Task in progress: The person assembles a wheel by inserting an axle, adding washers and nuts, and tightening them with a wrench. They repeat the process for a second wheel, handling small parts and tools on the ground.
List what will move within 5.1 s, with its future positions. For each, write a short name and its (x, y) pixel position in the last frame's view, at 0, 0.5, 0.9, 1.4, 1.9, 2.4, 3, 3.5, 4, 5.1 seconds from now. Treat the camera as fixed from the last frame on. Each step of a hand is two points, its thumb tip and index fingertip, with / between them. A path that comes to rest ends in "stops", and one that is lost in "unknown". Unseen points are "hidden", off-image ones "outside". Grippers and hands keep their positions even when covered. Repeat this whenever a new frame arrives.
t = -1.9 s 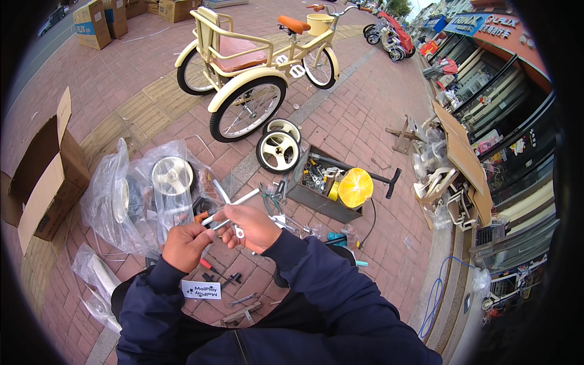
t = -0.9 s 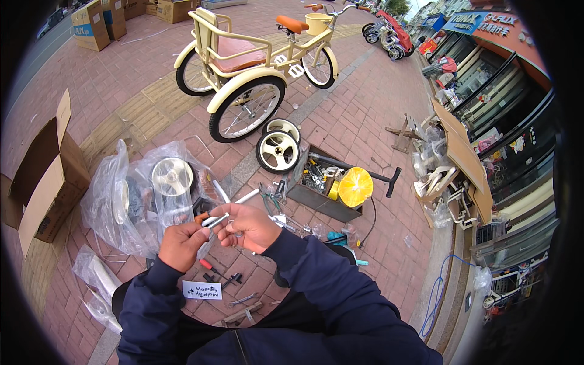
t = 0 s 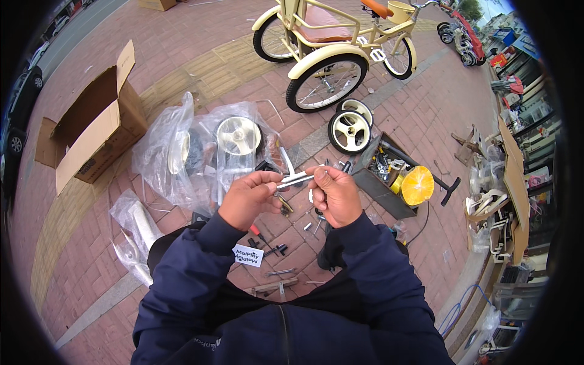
steel threaded axle: (295, 182) (292, 178) (292, 177) (290, 183) (289, 183) (287, 185) (285, 181) (285, 181) (284, 183) (283, 168)
small steel nuts and washers: (311, 195) hidden hidden hidden hidden hidden hidden hidden hidden (348, 182)
left hand: (270, 184)/(281, 180) (272, 186)/(276, 171) (266, 184)/(273, 171) (274, 189)/(273, 176) (270, 187)/(272, 173) (268, 183)/(269, 169) (266, 183)/(268, 168) (269, 185)/(268, 170) (271, 189)/(270, 174) (257, 179)/(261, 180)
right hand: (320, 169)/(307, 174) (322, 168)/(315, 191) (323, 167)/(315, 183) (319, 169)/(312, 192) (313, 175)/(311, 195) (306, 185)/(304, 198) (310, 179)/(303, 194) (312, 183)/(310, 187) (308, 187)/(305, 197) (340, 166)/(337, 167)

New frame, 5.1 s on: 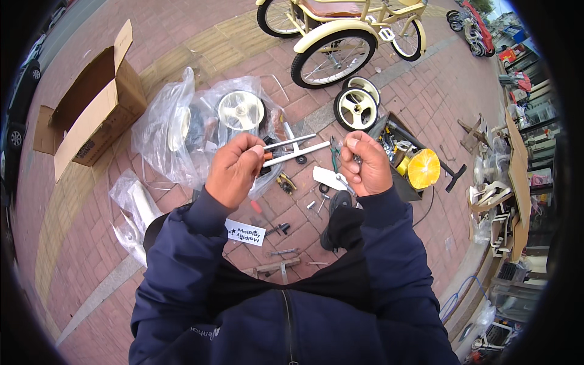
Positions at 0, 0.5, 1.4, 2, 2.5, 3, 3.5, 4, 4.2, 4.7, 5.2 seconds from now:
steel threaded axle: (288, 141) (261, 137) (249, 165) (249, 141) (245, 142) (253, 171) (197, 186) (198, 160) (194, 157) (225, 156) (266, 140)
cream wheel with black tire: (241, 111) (241, 111) (241, 111) (241, 111) (241, 111) (241, 111) (241, 111) (241, 111) (240, 110) (251, 103) (281, 144)
black round hub cap: (301, 160) (301, 160) (288, 141) (255, 116) (232, 124) (204, 152) (180, 156) (177, 134) (171, 131) (164, 130) (196, 162)
left hand: (261, 153)/(265, 154) (227, 140)/(222, 145) (219, 169)/(222, 167) (221, 150)/(223, 149) (218, 151)/(218, 149) (222, 146)/(234, 146) (173, 156)/(192, 154) (171, 141)/(186, 142) (169, 139)/(183, 140) (191, 148)/(200, 146) (231, 133)/(230, 132)
right hand: (349, 142)/(346, 143) (313, 154)/(313, 156) (294, 146)/(296, 153) (286, 126)/(276, 138) (276, 127)/(267, 141) (234, 149)/(232, 163) (272, 151)/(271, 152) (264, 138)/(264, 134) (261, 137)/(264, 136) (289, 142)/(297, 130) (380, 160)/(347, 127)

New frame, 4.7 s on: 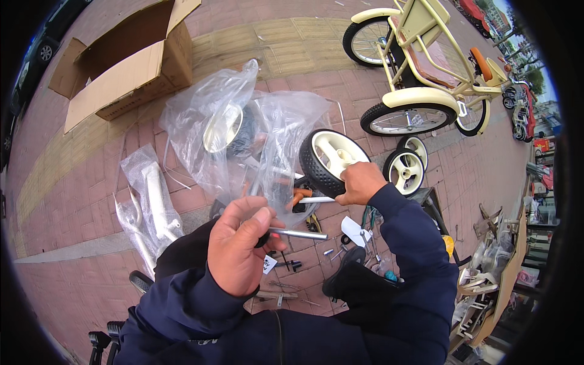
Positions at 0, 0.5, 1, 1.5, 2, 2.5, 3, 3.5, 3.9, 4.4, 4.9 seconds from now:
steel threaded axle: (297, 234) (342, 224) (351, 208) (386, 237) (400, 248) (369, 248) (378, 245) (387, 242) (394, 240) (323, 202) (223, 206)
cream wheel with black tire: (336, 164) (400, 324) (409, 356) (387, 313) (389, 305) (412, 308) (408, 309) (402, 311) (390, 314) (318, 245) (237, 207)
black round hub cap: (260, 235) (297, 215) hidden hidden hidden (378, 245) (378, 247) (370, 243) (343, 236) (298, 224) (242, 205)
left hand: (259, 211)/(264, 202) (312, 209)/(305, 196) (334, 191)/(325, 187) (363, 214)/(370, 207) (367, 250)/(377, 231) (377, 261)/(384, 223) (373, 263)/(386, 222) (377, 260)/(375, 217) (356, 248)/(366, 228) (320, 215)/(299, 189) (212, 192)/(250, 205)
right hand: (342, 198)/(352, 187) (432, 293)/(420, 244) (389, 295)/(387, 260) (343, 299)/(363, 284) (377, 261)/(394, 222) (397, 249)/(403, 224) (394, 249)/(396, 227) (385, 254)/(389, 233) (403, 266)/(382, 226) (388, 207)/(380, 212) (317, 240)/(321, 238)

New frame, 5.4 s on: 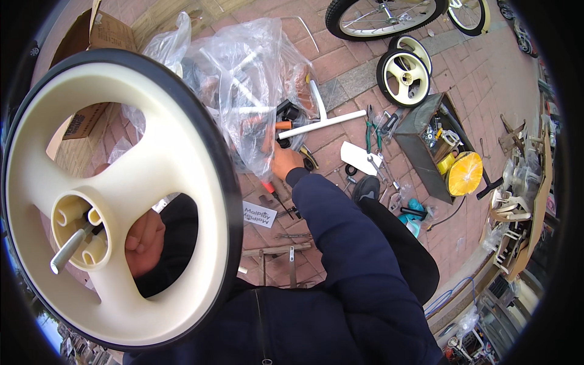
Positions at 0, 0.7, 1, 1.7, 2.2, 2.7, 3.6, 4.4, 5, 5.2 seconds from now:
steel threaded axle: (69, 248) (64, 262) (62, 268) (53, 259) (68, 230) (234, 158) (353, 170) (362, 187) (331, 200) (336, 184)
cream wheel with black tire: (119, 203) (111, 208) (109, 208) (98, 211) (103, 203) (185, 177) (285, 173) (294, 172) (251, 207) (259, 190)
black round hub cap: (91, 225) (83, 234) (84, 229) (87, 218) (89, 211) hidden hidden hidden hidden hidden
black round hub cap: hidden hidden hidden hidden hidden (370, 100) (343, 196) (347, 195) (313, 202) (318, 184)
small steel nuts and washers: hidden hidden hidden hidden hidden hidden hidden hidden (393, 190) (381, 191)
clear plastic bag: (245, 91) (237, 94) (232, 90) (228, 85) (72, 264) stops
left hand: (97, 224)/(112, 232) (90, 226)/(101, 235) (82, 225)/(97, 234) (80, 226)/(94, 231) (90, 219)/(103, 214) (207, 173)/(206, 156) (318, 186)/(310, 146) (296, 197)/(319, 156) (278, 207)/(282, 169) (259, 170)/(290, 148)
right hand: (271, 160)/(274, 149) (288, 159)/(289, 161) (269, 155)/(272, 159) (251, 162)/(260, 168) (273, 159)/(279, 158) (378, 108)/(378, 127) (348, 228)/(394, 180) (330, 221)/(356, 172) (396, 186)/(379, 168) (386, 194)/(367, 174)

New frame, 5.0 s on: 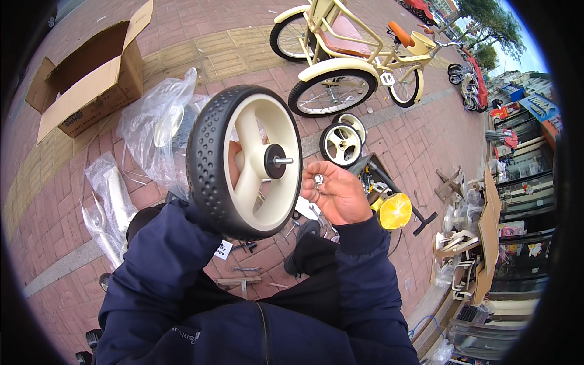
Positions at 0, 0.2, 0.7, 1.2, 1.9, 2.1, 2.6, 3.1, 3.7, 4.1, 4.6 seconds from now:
steel threaded axle: (283, 161) (285, 163) (292, 176) (291, 171) (289, 166) (290, 168) (293, 176) (294, 177) (296, 186) (295, 185) (290, 173)
cream wheel with black tire: (245, 162) (246, 164) (254, 172) (255, 174) (252, 170) (253, 171) (258, 177) (258, 178) (263, 184) (260, 180) (251, 170)
black round hub cap: (275, 162) (276, 163) (284, 175) (283, 172) (279, 167) (281, 169) (284, 176) (286, 177) (287, 186) (287, 184) (281, 172)
small steel nuts and washers: (318, 180) (311, 180) (304, 178) (320, 184) (313, 177) (314, 172) (302, 174) (302, 178) (305, 187) (304, 186) (299, 173)
left hand: (260, 155)/(261, 149) (251, 147)/(264, 146) (257, 173)/(271, 162) (272, 176)/(272, 168) (267, 169)/(268, 163) (273, 174)/(272, 162) (264, 167)/(274, 163) (271, 183)/(271, 166) (281, 196)/(272, 176) (273, 190)/(269, 178) (266, 175)/(269, 161)
right hand: (320, 177)/(309, 167) (314, 182)/(302, 170) (311, 176)/(302, 172) (332, 162)/(308, 167) (316, 178)/(307, 168) (316, 175)/(305, 166) (306, 181)/(293, 171) (300, 185)/(299, 174) (302, 197)/(299, 179) (301, 191)/(307, 184) (292, 192)/(303, 185)

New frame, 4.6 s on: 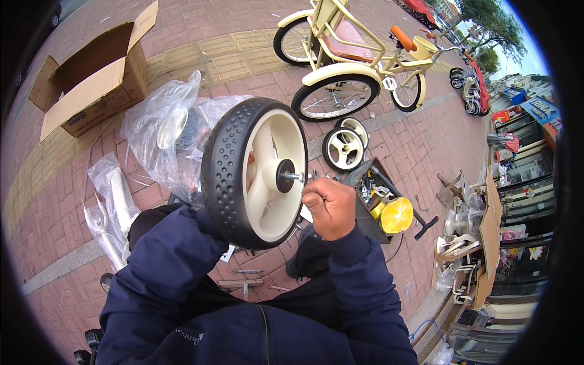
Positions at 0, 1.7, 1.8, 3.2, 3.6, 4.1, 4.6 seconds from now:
cream wheel with black tire: (255, 173) (256, 172) (256, 173) (260, 177) (265, 179) stops
small steel nuts and washers: (302, 177) (298, 180) (298, 180) (299, 187) (296, 186) (293, 185) hidden
left hand: (270, 179)/(273, 164) (233, 167)/(262, 162) (239, 173)/(264, 165) (268, 184)/(268, 173) (272, 179)/(269, 169) (270, 176)/(269, 164) (269, 175)/(266, 166)
right hand: (295, 196)/(306, 188) (307, 192)/(304, 178) (307, 192)/(304, 179) (298, 189)/(299, 189) (297, 186)/(295, 193) (296, 185)/(293, 197) (295, 184)/(291, 197)

